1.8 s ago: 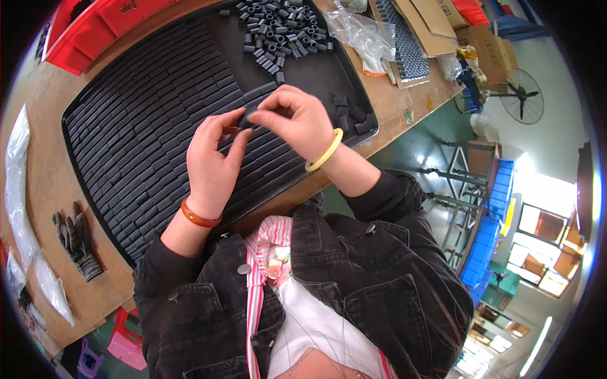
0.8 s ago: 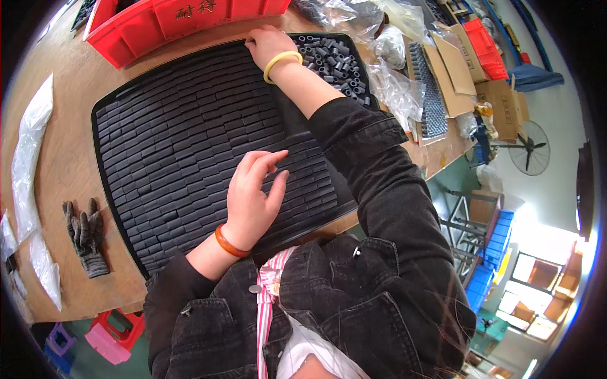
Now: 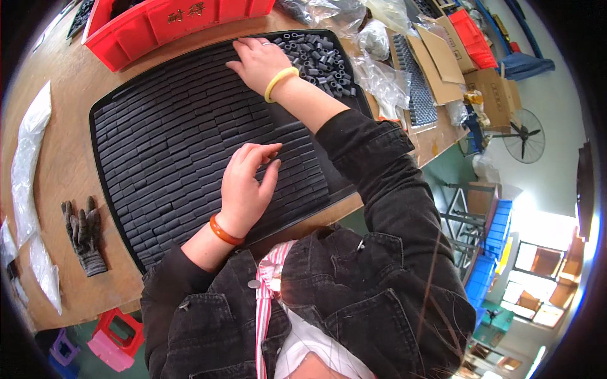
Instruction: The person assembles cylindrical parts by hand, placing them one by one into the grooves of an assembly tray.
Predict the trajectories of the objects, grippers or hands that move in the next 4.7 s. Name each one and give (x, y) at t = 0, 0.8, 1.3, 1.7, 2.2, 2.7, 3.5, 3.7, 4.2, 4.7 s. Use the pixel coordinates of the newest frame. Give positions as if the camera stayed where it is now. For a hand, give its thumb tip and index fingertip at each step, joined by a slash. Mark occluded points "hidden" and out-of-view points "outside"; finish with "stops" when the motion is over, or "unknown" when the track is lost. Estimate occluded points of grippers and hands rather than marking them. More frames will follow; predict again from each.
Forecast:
bunch of flat black sleeves: (370, 161) (370, 161) (361, 158) (371, 162) (371, 160) (378, 162) (365, 158) (364, 159) (364, 155) (370, 141)
right hand: (228, 66)/(238, 43) (341, 95)/(347, 87) (348, 169)/(361, 159) (370, 168)/(380, 162) (368, 169)/(376, 158) (383, 163)/(385, 148) (362, 165)/(370, 153) (360, 167)/(367, 154) (353, 161)/(362, 149) (364, 146)/(370, 131)

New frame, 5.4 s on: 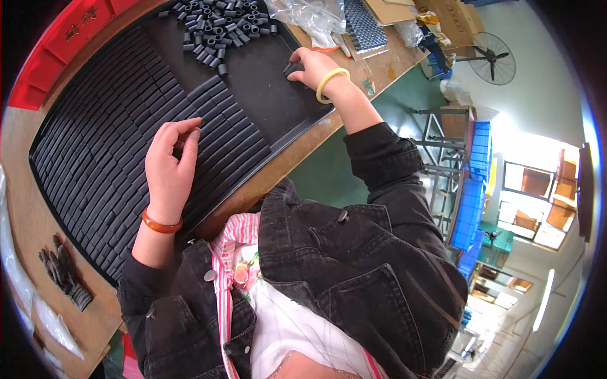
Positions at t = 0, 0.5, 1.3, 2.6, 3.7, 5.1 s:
bunch of flat black sleeves: (294, 69) (286, 78) (176, 145) (170, 138) (174, 151) (171, 145)
left hand: (195, 132)/(198, 123) (201, 136)/(204, 121) (156, 120)/(189, 110) (144, 116)/(174, 105) (194, 134)/(183, 108) (196, 134)/(185, 119)
right hand: (291, 77)/(295, 59) (273, 87)/(282, 72) (186, 131)/(185, 95) (182, 158)/(181, 144) (198, 123)/(203, 122) (229, 62)/(234, 50)

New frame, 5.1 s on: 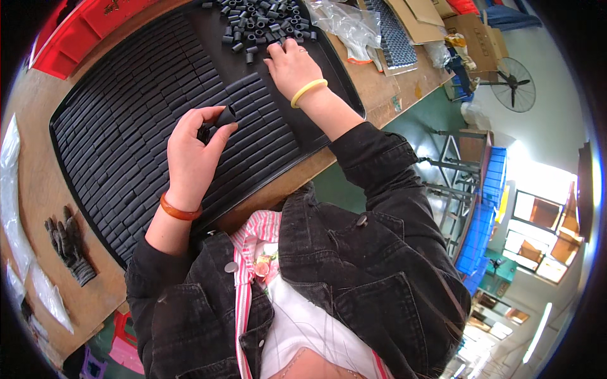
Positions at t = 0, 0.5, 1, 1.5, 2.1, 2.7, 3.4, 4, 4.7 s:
black cylindrical sleeve part: (225, 117) (227, 117) (227, 118) (228, 117) (225, 116) (232, 79) stops
black cylindrical sleeve part: hidden hidden hidden hidden hidden hidden hidden (210, 121) (227, 99)
handful of short gray tubes: (286, 45) (274, 67) (299, 62) (283, 105) hidden hidden hidden (243, 109) hidden
short gray tube: hidden hidden hidden (262, 91) (233, 109) hidden hidden hidden hidden
left hand: (231, 126)/(221, 111) (232, 128)/(224, 111) (233, 128)/(224, 111) (232, 127)/(225, 112) (231, 127)/(224, 112) (206, 110)/(218, 106) (193, 105)/(221, 106) (193, 105)/(221, 108) (201, 108)/(219, 106)
right hand: (266, 62)/(272, 51) (269, 72)/(275, 58) (305, 50)/(289, 49) (268, 80)/(255, 87) (238, 113)/(240, 107) (237, 71)/(242, 67) (213, 136)/(213, 121) (222, 118)/(231, 109) (238, 93)/(244, 92)

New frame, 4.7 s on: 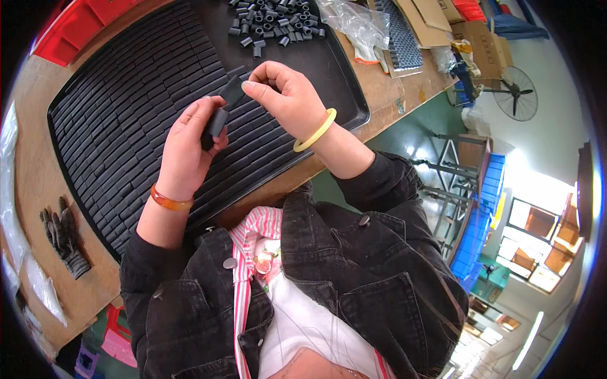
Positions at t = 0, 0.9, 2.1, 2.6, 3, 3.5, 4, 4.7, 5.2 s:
bunch of flat black sleeves: (213, 129) (204, 128) (204, 126) (197, 120) (194, 120) (201, 127) (209, 134) (204, 127) (199, 124)
black cylindrical sleeve part: (232, 92) (228, 103) (225, 105) (236, 65) stops
black cylindrical sleeve part: hidden hidden hidden hidden hidden hidden (214, 123) (224, 101) (223, 100)
left hand: (204, 100)/(222, 99) (233, 121)/(223, 97) (225, 114)/(222, 99) (218, 108)/(217, 94) (216, 108)/(217, 99) (202, 100)/(219, 94) (199, 99)/(216, 87) (225, 113)/(220, 91) (228, 115)/(220, 98)
right hand: (244, 87)/(249, 86) (237, 106)/(243, 102) (229, 111)/(237, 102) (242, 59)/(247, 60) (240, 55)/(252, 50) (259, 51)/(271, 44) (216, 126)/(221, 112) (243, 98)/(236, 95) (246, 88)/(238, 100)

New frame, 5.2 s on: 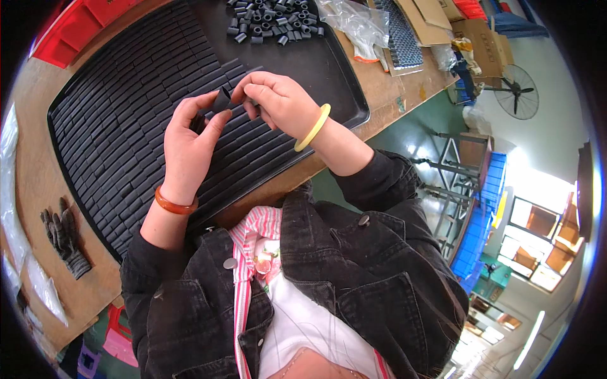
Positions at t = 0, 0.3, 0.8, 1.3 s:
short gray tube: hidden (231, 97) (249, 73) (226, 98)
right hand: (244, 88)/(236, 100) (234, 96)/(237, 97) (255, 74)/(243, 56) (230, 100)/(233, 87)

